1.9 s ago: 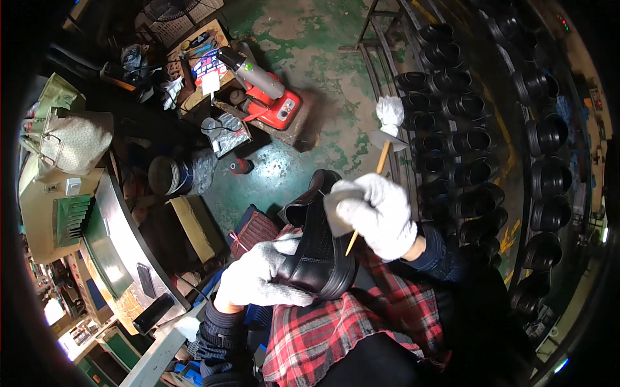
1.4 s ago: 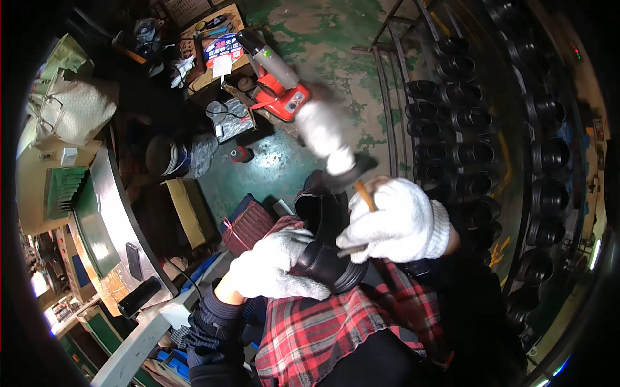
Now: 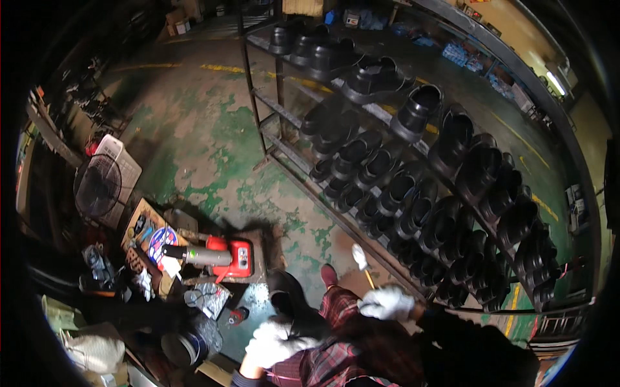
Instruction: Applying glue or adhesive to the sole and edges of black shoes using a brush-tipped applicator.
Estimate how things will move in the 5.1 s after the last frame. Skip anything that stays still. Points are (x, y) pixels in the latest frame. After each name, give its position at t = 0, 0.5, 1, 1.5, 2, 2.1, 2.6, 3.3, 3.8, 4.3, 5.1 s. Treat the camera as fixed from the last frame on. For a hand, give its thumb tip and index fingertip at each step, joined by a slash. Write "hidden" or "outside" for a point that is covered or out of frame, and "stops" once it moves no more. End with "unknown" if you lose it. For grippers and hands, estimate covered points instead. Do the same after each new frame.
wooden applicator with white cloth tip, bunched with grey pads: (369, 279) (390, 235) (377, 230) (370, 276) (384, 260) (386, 260) (379, 255) (309, 293) (352, 263) (336, 294) (299, 346)
black slip-on shoe: (294, 306) (275, 125) (270, 165) (293, 256) (310, 146) (311, 147) (308, 152) stops
black slip-on shoe: (323, 168) (323, 168) (323, 168) (323, 168) (323, 168) (323, 168) (314, 175) (253, 276) (272, 324) (316, 354) (318, 371)
left hand: (309, 342)/(300, 334) (279, 164)/(271, 158) (273, 217)/(269, 207) (305, 283)/(305, 281) (303, 162)/(302, 157) (307, 157)/(305, 150) (313, 194)/(302, 197) (250, 332)/(219, 303) (275, 371)/(234, 355) (324, 383)/(273, 377) (339, 385)/(286, 377)
right hand: (362, 312)/(362, 306) (380, 264)/(382, 260) (369, 261)/(372, 255) (361, 300)/(366, 298) (373, 280)/(376, 280) (374, 279)/(378, 281) (365, 279)/(369, 274) (328, 329)/(324, 323) (336, 271)/(332, 260) (327, 306)/(317, 299) (325, 368)/(323, 358)

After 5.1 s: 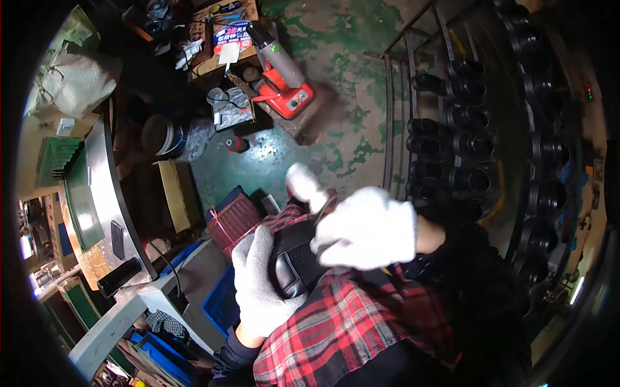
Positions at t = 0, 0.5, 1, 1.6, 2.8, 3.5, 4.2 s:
wooden applicator with white cloth tip, bunched with grey pads: (325, 208) (331, 194) (297, 204) (384, 156) (394, 198) (334, 158) (408, 122)
black slip-on shoe: (305, 253) (310, 245) (297, 245) (316, 232) (316, 243) (303, 226) (291, 212)
left hand: (299, 286)/(264, 231) (301, 282)/(260, 227) (299, 275)/(253, 224) (291, 282)/(249, 228) (289, 269)/(266, 231) (326, 275)/(256, 215) (252, 278)/(212, 239)
right hand: (328, 257)/(331, 244) (335, 231)/(347, 224) (315, 237)/(322, 226) (376, 180)/(373, 177) (391, 170)/(375, 173) (336, 144)/(308, 147) (410, 100)/(397, 87)

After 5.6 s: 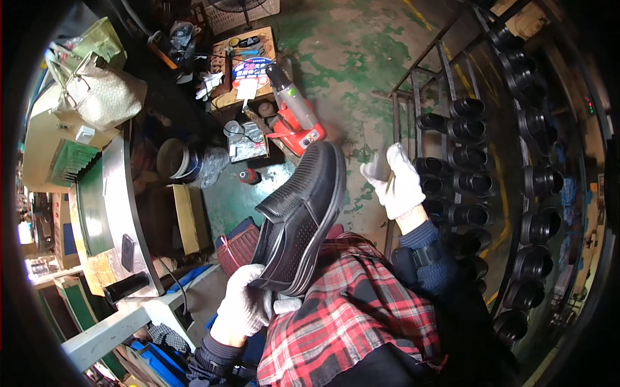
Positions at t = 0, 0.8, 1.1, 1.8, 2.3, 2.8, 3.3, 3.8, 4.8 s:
wooden applicator with white cloth tip, bunched with grey pads: (386, 169) (372, 178) (371, 180) (363, 194) (367, 151) (350, 127) (344, 133) (372, 150) (417, 225)
black slip-on shoe: (302, 219) (297, 218) (296, 216) (308, 230) (336, 182) (327, 167) (319, 170) (339, 190) (344, 247)
left hand: (278, 296)/(277, 267) (276, 290)/(282, 263) (257, 277)/(270, 265) (261, 234)/(276, 235) (304, 180)/(315, 185) (299, 177)/(311, 179) (292, 179)/(301, 183) (299, 170)/(298, 170) (357, 254)/(337, 248)
right hand: (392, 153)/(384, 146) (346, 176)/(347, 166) (356, 163)/(352, 160) (368, 177)/(361, 182) (369, 138)/(365, 139) (344, 115)/(340, 119) (340, 120)/(335, 122) (377, 142)/(365, 145) (416, 211)/(413, 208)

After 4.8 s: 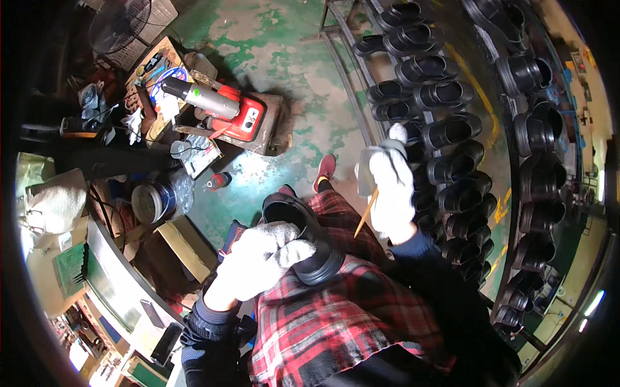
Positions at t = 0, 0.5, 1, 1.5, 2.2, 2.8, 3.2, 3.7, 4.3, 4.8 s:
wooden applicator with white cloth tip, bunched with grey pads: (380, 179) (365, 212) (365, 193) (384, 189) (389, 195) (387, 182) (352, 141) (315, 103) (293, 97) (283, 93)
black slip-on shoe: (304, 237) (309, 246) (311, 236) (298, 184) (383, 62) stops
black slip-on shoe: (389, 91) (389, 91) (389, 91) (389, 91) (389, 91) (369, 93) (301, 161) (282, 136) (275, 134) (269, 130)
left hand: (311, 250)/(291, 247) (315, 277)/(304, 272) (317, 288)/(316, 277) (298, 234)/(295, 216) (375, 66)/(373, 62) (353, 113)/(342, 97) (276, 191)/(265, 171) (274, 172)/(256, 159) (248, 166)/(276, 162) (246, 161)/(276, 153)
right hand: (372, 163)/(367, 159) (341, 216)/(344, 204) (340, 190)/(342, 181) (363, 185)/(365, 180) (363, 197)/(368, 199) (361, 190)/(365, 192) (352, 130)/(348, 131) (306, 89)/(301, 90) (283, 86)/(279, 92) (277, 84)/(274, 91)

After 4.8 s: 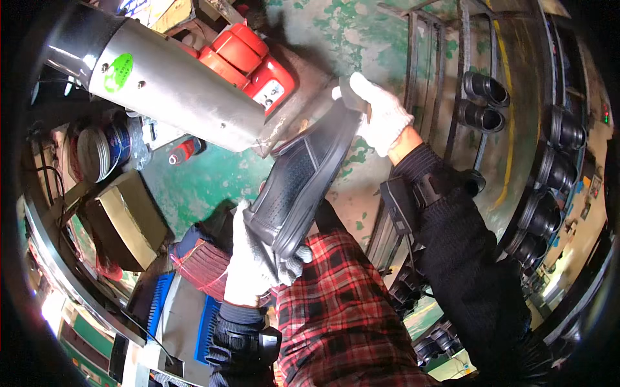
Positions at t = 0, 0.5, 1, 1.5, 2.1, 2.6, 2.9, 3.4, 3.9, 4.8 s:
wooden applicator with white cloth tip, bunched with grey pads: (356, 100) (330, 104) (374, 202) outside outside outside outside outside outside outside
black slip-on shoe: (305, 176) (279, 191) (300, 295) outside outside outside outside outside outside outside
left hand: (238, 204)/(298, 215) (220, 222)/(281, 222) (264, 348)/(255, 302) outside outside outside outside outside outside outside
right hand: (355, 77)/(339, 85) (323, 87)/(314, 99) (372, 182)/(336, 155) outside outside outside outside outside outside outside

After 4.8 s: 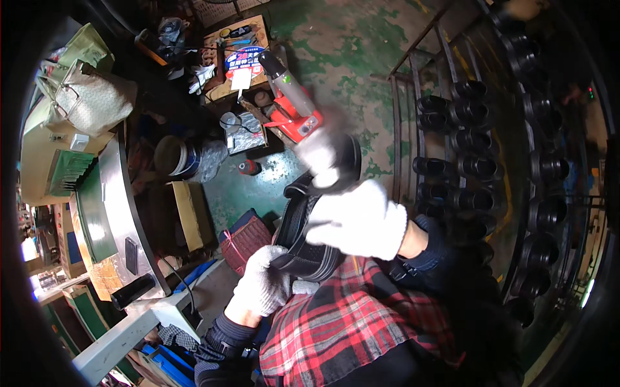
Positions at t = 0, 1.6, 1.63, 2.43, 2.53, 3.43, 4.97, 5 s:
wooden applicator with white cloth tip, bunched with grey pads: (334, 184) (329, 217) (332, 213) (415, 182) (423, 213) (393, 270) (351, 117) (349, 117)
black slip-on shoe: (315, 218) (310, 254) (313, 252) (331, 214) (333, 201) (435, 144) stops
black slip-on shoe: (433, 166) (433, 166) (433, 166) (433, 166) (433, 166) (437, 165) (324, 130) (322, 130)
left hand: (277, 252)/(298, 250) (305, 288)/(268, 220) (305, 288)/(268, 221) (278, 249)/(271, 214) (282, 225)/(285, 202) (435, 165)/(414, 150) (310, 163)/(296, 153) (307, 163)/(294, 154)
right hand: (314, 231)/(317, 223) (324, 261)/(339, 253) (326, 259)/(341, 251) (390, 196)/(399, 197) (401, 216)/(409, 214) (379, 269)/(379, 277) (348, 112)/(345, 112) (345, 113)/(342, 112)

